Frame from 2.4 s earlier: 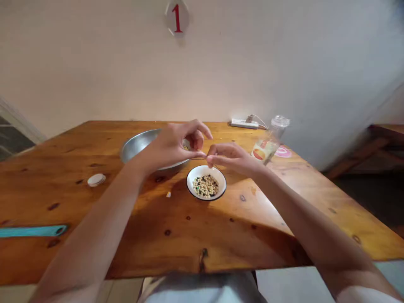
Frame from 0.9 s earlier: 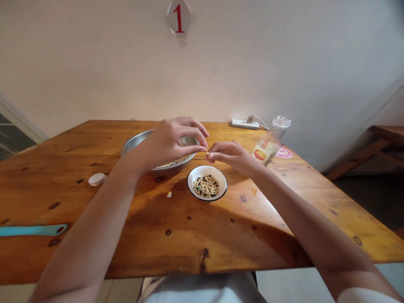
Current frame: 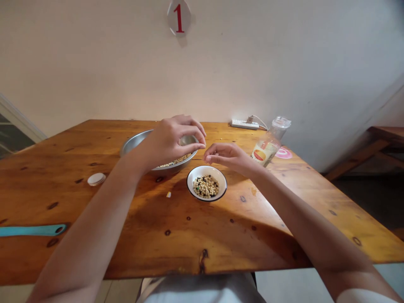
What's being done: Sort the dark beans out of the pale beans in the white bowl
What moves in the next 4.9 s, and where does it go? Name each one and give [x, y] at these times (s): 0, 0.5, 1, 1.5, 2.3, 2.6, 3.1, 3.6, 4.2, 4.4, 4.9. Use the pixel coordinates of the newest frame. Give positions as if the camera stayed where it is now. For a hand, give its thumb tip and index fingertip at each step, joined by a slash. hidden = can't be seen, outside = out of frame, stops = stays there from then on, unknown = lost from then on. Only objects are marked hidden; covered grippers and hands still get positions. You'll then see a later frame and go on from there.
pinch of pale beans: hidden hidden hidden hidden hidden [184, 148] [183, 145] [195, 139] stops
left hand: [204, 145]/[201, 148] [183, 145]/[181, 144] [176, 166]/[179, 167] [176, 171]/[178, 174] [182, 153]/[184, 155] [184, 149]/[185, 148] [184, 145]/[183, 149] [196, 142]/[196, 137] stops
right hand: [207, 159]/[205, 161] [206, 159]/[207, 163] [204, 162]/[206, 165] [205, 162]/[205, 165] [207, 156]/[208, 160] [209, 152]/[209, 155] [209, 152]/[209, 155] [206, 153]/[207, 156] [209, 149]/[208, 154] stops

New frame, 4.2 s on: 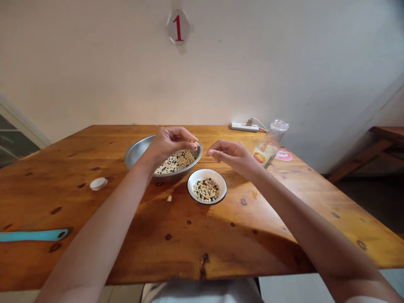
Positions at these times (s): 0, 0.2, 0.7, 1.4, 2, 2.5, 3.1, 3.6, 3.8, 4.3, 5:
pinch of pale beans: [196, 144] [195, 145] [195, 146] [201, 146] [202, 143] [203, 152] [200, 152] [202, 153] [200, 151] [202, 152] [203, 154]
left hand: [198, 146]/[195, 141] [197, 146]/[192, 142] [198, 146]/[193, 143] [203, 149]/[200, 143] [203, 145]/[203, 144] [204, 153]/[202, 153] [203, 156]/[196, 153] [204, 158]/[200, 153] [202, 154]/[198, 150] [203, 156]/[200, 151] [204, 157]/[200, 152]
right hand: [208, 153]/[207, 158] [208, 152]/[208, 157] [208, 152]/[207, 157] [208, 151]/[209, 156] [207, 153]/[207, 158] [204, 161]/[203, 165] [206, 157]/[211, 168] stops

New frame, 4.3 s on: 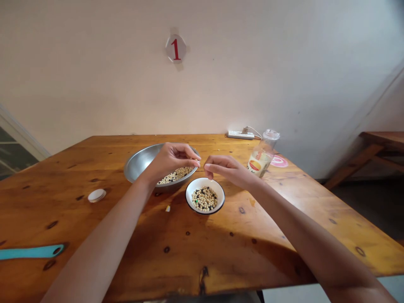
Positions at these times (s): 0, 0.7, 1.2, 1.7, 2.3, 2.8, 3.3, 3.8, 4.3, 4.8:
pinch of pale beans: [199, 162] [200, 164] [206, 169] [203, 183] [202, 185] [205, 192] [205, 193] [206, 190] stops
left hand: [200, 166]/[197, 161] [201, 167]/[197, 162] [207, 171]/[204, 169] [203, 185]/[202, 181] [204, 186]/[204, 183] [207, 194]/[202, 192] [208, 193]/[205, 191] stops
right hand: [205, 167]/[209, 177] [204, 168]/[208, 177] [206, 170]/[209, 181] [212, 182]/[212, 184] [210, 188]/[208, 189] [211, 189]/[210, 193] [212, 190]/[210, 193] [208, 189]/[208, 191] [207, 190]/[206, 195] [209, 186]/[209, 190]

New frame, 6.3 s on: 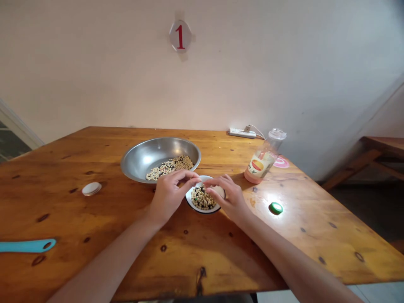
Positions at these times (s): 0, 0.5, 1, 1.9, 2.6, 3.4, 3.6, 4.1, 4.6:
pinch of pale beans: [199, 178] [207, 186] [209, 191] [189, 170] [207, 183] [208, 188] stops
left hand: [200, 180]/[199, 184] [207, 187]/[206, 189] [209, 191]/[210, 193] [191, 172]/[190, 174] [207, 187]/[206, 178] [208, 190]/[204, 179] [207, 190]/[202, 178] [206, 190]/[202, 179] [206, 190]/[205, 182]
right hand: [207, 189]/[204, 187] [215, 185]/[209, 193] [210, 193]/[205, 202] [216, 187]/[212, 196] [216, 190]/[218, 201] [219, 195]/[226, 203] [218, 196]/[225, 204] [215, 196]/[220, 204] [215, 197]/[220, 204]

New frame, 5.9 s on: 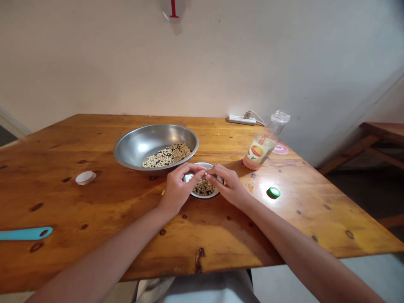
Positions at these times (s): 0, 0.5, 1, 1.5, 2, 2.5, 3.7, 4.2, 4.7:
pinch of pale beans: [206, 173] [207, 172] [201, 168] [197, 165] [196, 166] [204, 172] [197, 167] [196, 164] [182, 153]
left hand: [203, 172]/[204, 172] [204, 173]/[205, 175] [201, 169]/[200, 170] [195, 165]/[195, 167] [197, 167]/[197, 168] [203, 174]/[203, 174] [200, 167]/[199, 168] [194, 165]/[194, 165] [183, 155]/[181, 155]
right hand: [207, 176]/[205, 181] [206, 177]/[206, 180] [206, 176]/[206, 181] [205, 176]/[208, 184] [205, 176]/[210, 183] [205, 177]/[205, 183] [209, 177]/[208, 189] [215, 169]/[211, 175] [212, 176]/[208, 186]

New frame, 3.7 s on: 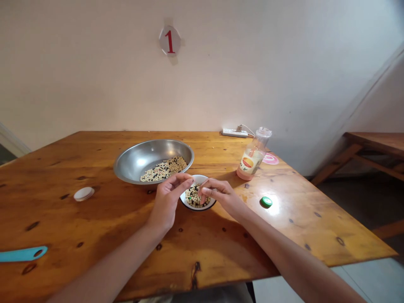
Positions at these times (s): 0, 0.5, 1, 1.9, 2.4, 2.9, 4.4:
pinch of pale beans: [192, 179] [190, 177] [177, 167] hidden hidden hidden hidden
left hand: [194, 180]/[193, 181] [189, 178]/[189, 178] [178, 169]/[177, 169] [164, 180]/[169, 183] [173, 168]/[171, 170] [190, 169]/[189, 171] [192, 182]/[190, 181]
right hand: [202, 189]/[203, 200] [208, 181]/[205, 187] [205, 187]/[202, 198] [204, 185]/[202, 195] [203, 185]/[201, 195] [203, 187]/[202, 197] [203, 191]/[204, 203]

